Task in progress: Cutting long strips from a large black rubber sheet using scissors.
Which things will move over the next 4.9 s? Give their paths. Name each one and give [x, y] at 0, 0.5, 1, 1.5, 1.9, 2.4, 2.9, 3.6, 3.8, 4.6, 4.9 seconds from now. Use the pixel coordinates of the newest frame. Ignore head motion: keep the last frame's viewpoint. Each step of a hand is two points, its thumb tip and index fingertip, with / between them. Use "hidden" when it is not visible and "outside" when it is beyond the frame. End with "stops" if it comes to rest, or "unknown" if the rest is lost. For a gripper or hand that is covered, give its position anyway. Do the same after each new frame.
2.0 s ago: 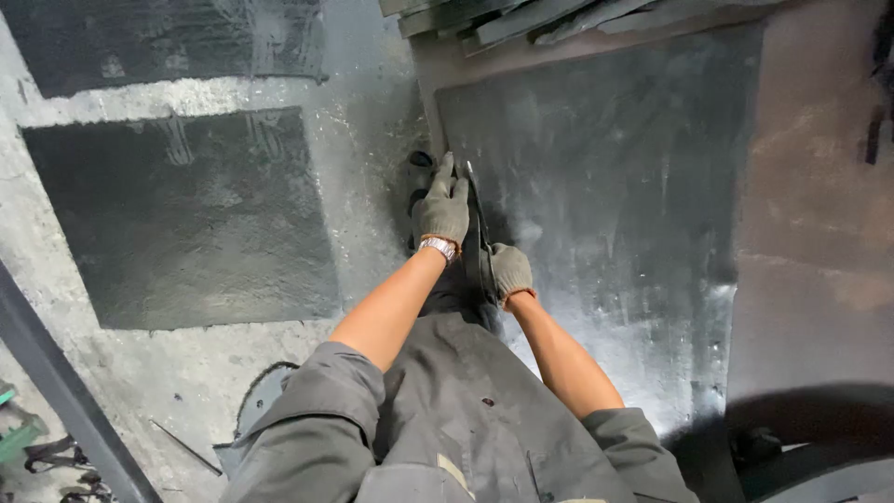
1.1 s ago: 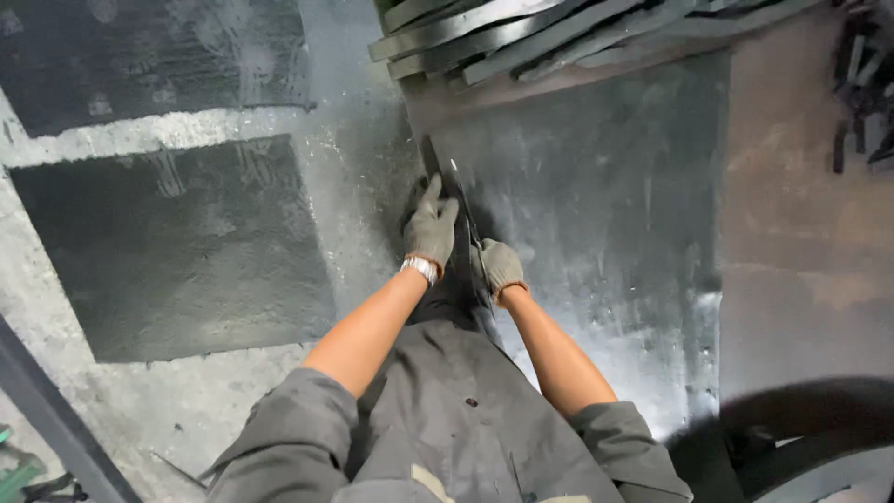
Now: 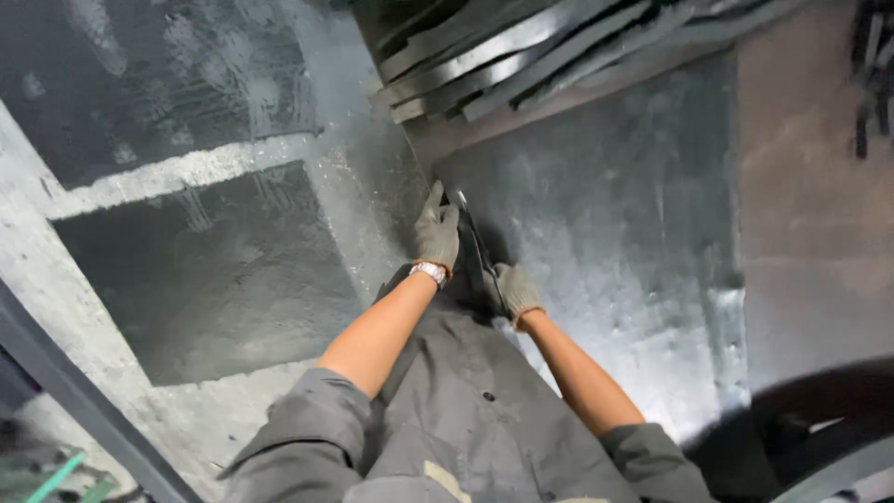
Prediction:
black-handled metal scissors: [482, 251] [472, 225] [470, 226] [467, 225] [467, 217] [469, 220] [553, 229] [559, 233] stops
long black rubber strip: [475, 286] [474, 285] [472, 281] [470, 278] [473, 278] [474, 281] [478, 280] [514, 231] [544, 191] outside outside
left hand: [454, 208]/[437, 184] [456, 210]/[438, 192] [443, 176]/[427, 155] [443, 169]/[429, 153] [441, 176]/[426, 151] [441, 179]/[427, 155] [455, 183]/[455, 158] [601, 4]/[621, 0] [555, 13]/[567, 56] outside/[538, 16] outside/[520, 6]
right hand: [480, 269]/[493, 276] [473, 243]/[483, 249] [469, 243]/[482, 249] [469, 241]/[481, 249] [467, 231]/[481, 241] [465, 236]/[481, 241] [546, 272]/[589, 257] [562, 81]/[581, 69] outside outside [586, 142]/[631, 146]

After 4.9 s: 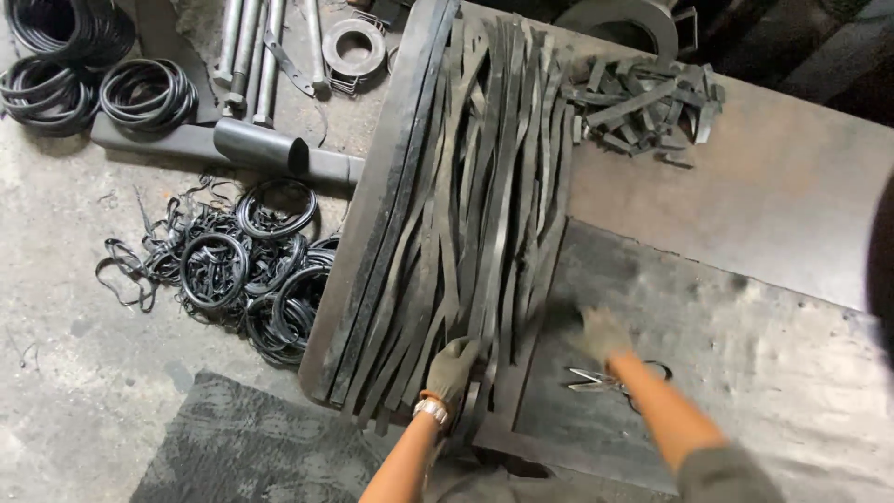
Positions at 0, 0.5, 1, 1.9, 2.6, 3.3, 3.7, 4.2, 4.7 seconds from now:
black-handled metal scissors: [615, 383] [622, 403] outside outside outside outside outside outside outside
long black rubber strip: [496, 238] [491, 269] hidden hidden hidden hidden hidden hidden hidden
left hand: [475, 343]/[469, 340] [442, 461]/[425, 468] outside outside outside outside outside outside outside
right hand: [566, 339]/[586, 309] [629, 422]/[640, 408] outside outside outside outside outside outside outside

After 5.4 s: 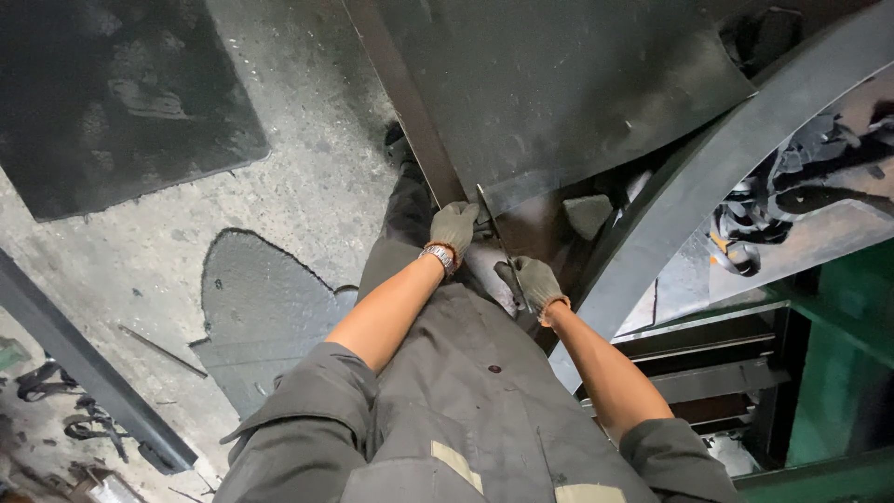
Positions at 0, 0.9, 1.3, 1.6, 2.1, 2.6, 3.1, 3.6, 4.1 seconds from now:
black-handled metal scissors: [504, 251] [492, 225] [491, 221] [489, 220] [486, 201] [481, 189] [474, 191] [464, 148] [464, 160]
long black rubber strip: hidden [476, 209] [477, 208] [475, 208] [475, 200] [467, 188] [463, 188] [463, 175] [458, 175]
left hand: [475, 205]/[468, 206] [472, 200]/[472, 207] [463, 171]/[442, 150] [461, 175]/[441, 151] [462, 175]/[446, 151] [447, 142]/[423, 112] [444, 144]/[423, 113] [444, 140]/[424, 109] [425, 102]/[406, 76]
right hand: [498, 266]/[509, 281] [482, 235]/[497, 251] [485, 237]/[502, 251] [489, 240]/[502, 246] [485, 217]/[492, 230] [479, 208]/[490, 216] [482, 209]/[489, 216] [481, 175]/[482, 187] [467, 178]/[477, 186]

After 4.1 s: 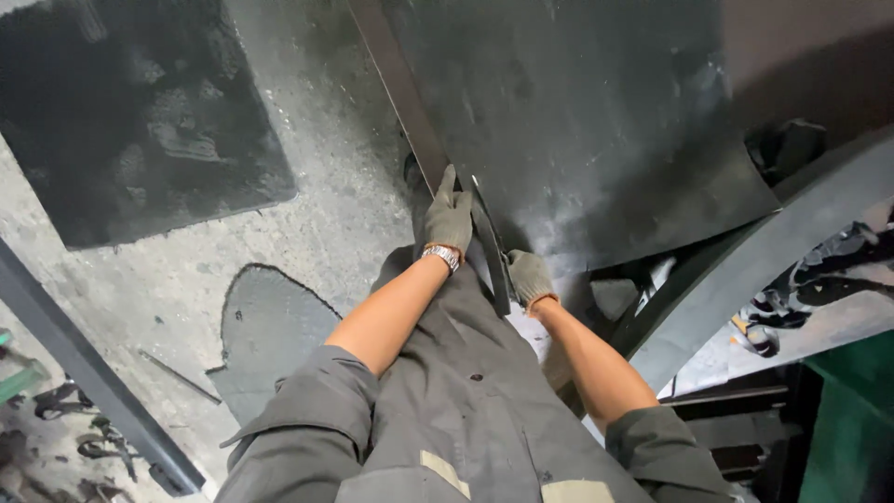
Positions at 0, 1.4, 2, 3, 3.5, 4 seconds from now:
black-handled metal scissors: [496, 238] [485, 209] [475, 179] [470, 177] [458, 148] [459, 146]
long black rubber strip: [493, 263] [479, 240] [472, 231] [468, 221] [462, 210] [463, 204]
left hand: [466, 196]/[449, 168] [452, 165]/[434, 139] [454, 164]/[436, 138] [434, 115]/[415, 97] [433, 117]/[413, 101] [421, 80]/[399, 57]
right hand: [498, 256]/[506, 260] [492, 226]/[496, 232] [474, 194]/[490, 204] [471, 195]/[486, 204] [455, 164]/[474, 178] [458, 167]/[473, 177]

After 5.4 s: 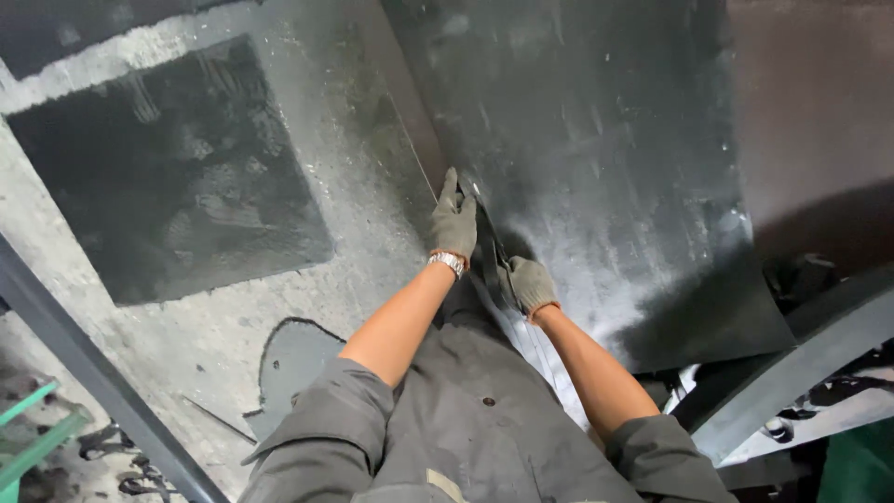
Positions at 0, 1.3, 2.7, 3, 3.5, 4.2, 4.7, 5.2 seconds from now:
black-handled metal scissors: [496, 245] [487, 220] [472, 185] [471, 189] [461, 149] [460, 154] [446, 113] [444, 115]
long black rubber strip: [503, 305] [495, 283] [478, 248] [473, 237] [459, 207] [458, 210] [454, 179] [447, 160]
left hand: [471, 197]/[450, 170] [461, 174]/[439, 152] [439, 126]/[421, 100] [436, 124]/[416, 100] [428, 112]/[416, 89] [418, 89]/[405, 65] [417, 84]/[402, 62] [404, 36]/[385, 16]
right hand: [495, 263]/[509, 273] [480, 239]/[498, 244] [473, 206]/[485, 215] [476, 208]/[487, 216] [460, 168]/[474, 183] [458, 169]/[472, 183] [442, 126]/[459, 150] [442, 131]/[458, 149]

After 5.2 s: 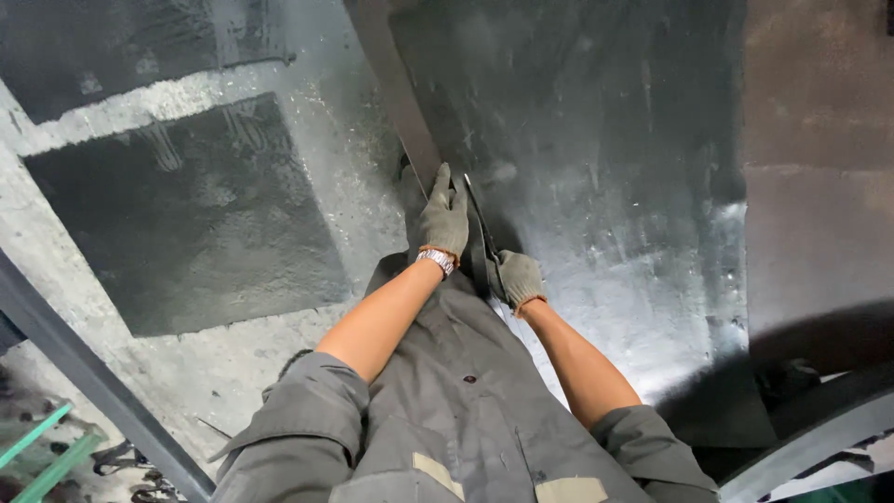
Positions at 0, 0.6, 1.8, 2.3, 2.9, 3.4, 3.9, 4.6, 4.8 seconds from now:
black-handled metal scissors: [486, 235] [478, 208] [467, 175] [463, 170] [465, 170] [455, 141] [450, 145] [442, 112] [441, 111]
long black rubber strip: [496, 300] [488, 288] [480, 260] [475, 250] [470, 244] [456, 214] [446, 203] [443, 177] [437, 169]
left hand: [462, 190]/[443, 166] [460, 196]/[441, 168] [445, 156]/[426, 126] [431, 115]/[408, 86] [428, 113]/[410, 88] [412, 63]/[390, 35] [410, 49]/[391, 36] [410, 69]/[393, 50] [394, 23]/outside
right hand: [485, 254]/[497, 263] [473, 223]/[489, 238] [467, 190]/[480, 203] [464, 191]/[478, 205] [463, 185]/[481, 202] [455, 160]/[470, 173] [449, 165]/[468, 179] [439, 128]/[456, 141] [437, 129]/[457, 145]

